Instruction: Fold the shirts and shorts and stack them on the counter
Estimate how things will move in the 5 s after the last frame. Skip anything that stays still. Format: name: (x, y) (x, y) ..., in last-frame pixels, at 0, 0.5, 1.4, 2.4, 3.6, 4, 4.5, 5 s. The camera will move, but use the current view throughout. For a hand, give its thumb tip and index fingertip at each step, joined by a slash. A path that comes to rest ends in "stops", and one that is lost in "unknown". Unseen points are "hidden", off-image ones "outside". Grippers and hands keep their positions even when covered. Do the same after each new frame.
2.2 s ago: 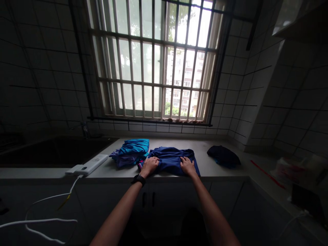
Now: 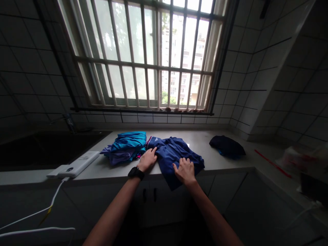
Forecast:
blue shirt with striped trim: (175, 158) (174, 158) (170, 158) (169, 152) (166, 159) (158, 167) (127, 136) (123, 144)
right hand: (175, 162)/(179, 162) (194, 181)/(183, 167) (189, 175)/(181, 169) (177, 143)/(175, 135) unknown

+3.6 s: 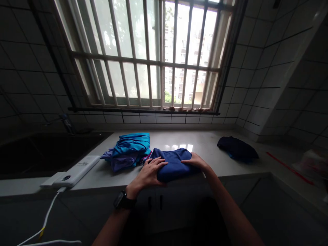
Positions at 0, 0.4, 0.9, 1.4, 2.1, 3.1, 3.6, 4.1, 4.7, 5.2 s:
blue shirt with striped trim: (173, 163) (163, 173) (128, 138) (126, 146) (127, 145) (130, 146) stops
dark navy shirt with patterned sleeves: (238, 147) (238, 147) (238, 147) (238, 147) (238, 147) (236, 145) (230, 143) (190, 125) (176, 159) (177, 154)
left hand: (167, 185)/(170, 165) (152, 187)/(162, 180) (133, 149)/(135, 142) (138, 157)/(135, 148) (139, 153)/(133, 145) (141, 156)/(134, 146) stops

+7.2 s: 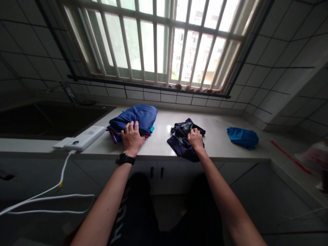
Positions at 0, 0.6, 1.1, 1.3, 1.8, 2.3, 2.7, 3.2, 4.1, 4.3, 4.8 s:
dark navy shirt with patterned sleeves: (185, 139) (185, 139) (185, 139) (186, 139) (185, 139) (185, 139) (185, 139) (185, 139) (183, 129) (183, 129) (181, 133)
right hand: (189, 133)/(189, 133) (189, 133)/(190, 133) (189, 133)/(190, 133) (189, 133)/(190, 133) (189, 133)/(190, 133) (189, 133)/(190, 133) (190, 133)/(190, 133) (187, 136)/(189, 132) (198, 125)/(197, 125) (195, 124)/(194, 118) (185, 117)/(181, 119)

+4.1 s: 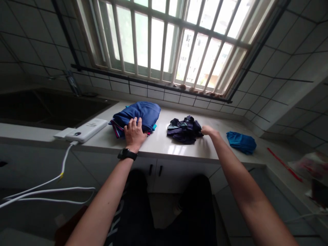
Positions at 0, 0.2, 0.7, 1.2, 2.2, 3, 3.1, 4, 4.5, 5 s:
dark navy shirt with patterned sleeves: (184, 130) (184, 130) (183, 134) (188, 134) (194, 123) (198, 149) (199, 146) (167, 150) (178, 146) (178, 152)
left hand: (145, 131)/(140, 118) (145, 131)/(140, 118) (145, 131)/(140, 118) (145, 131)/(140, 118) (146, 131)/(144, 116) (169, 126)/(168, 122) (180, 145)/(176, 134) unknown
right hand: (199, 127)/(199, 127) (197, 126)/(196, 120) (188, 118)/(185, 120) (206, 114)/(201, 109) (220, 112)/(221, 119) (211, 113)/(221, 118) (209, 111)/(218, 116) (194, 137)/(192, 136) (211, 119)/(209, 116) (197, 133)/(197, 127)

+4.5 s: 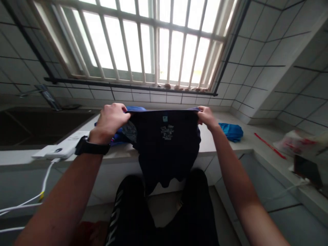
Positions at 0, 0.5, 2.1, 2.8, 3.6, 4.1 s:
dark navy shirt with patterned sleeves: (166, 145) (169, 150) (174, 149) (172, 148) stops
left hand: (131, 116)/(129, 115) (158, 124)/(152, 117) (163, 135)/(164, 131) (163, 133)/(164, 130) (163, 131)/(162, 131) (162, 131)/(162, 126)
right hand: (195, 114)/(193, 111) (186, 129)/(185, 123) (201, 125)/(202, 123) (178, 131)/(176, 129) (180, 129)/(181, 124) (182, 129)/(184, 125)

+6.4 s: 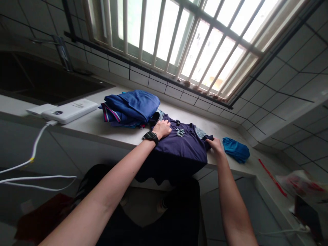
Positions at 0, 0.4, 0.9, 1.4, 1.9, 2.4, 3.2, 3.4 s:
left hand: (170, 128)/(169, 127) (170, 128)/(169, 127) (170, 128)/(169, 127) (170, 129)/(169, 127) (169, 129)/(168, 127) (160, 115)/(158, 109) (152, 100)/(154, 94) (154, 104)/(154, 103)

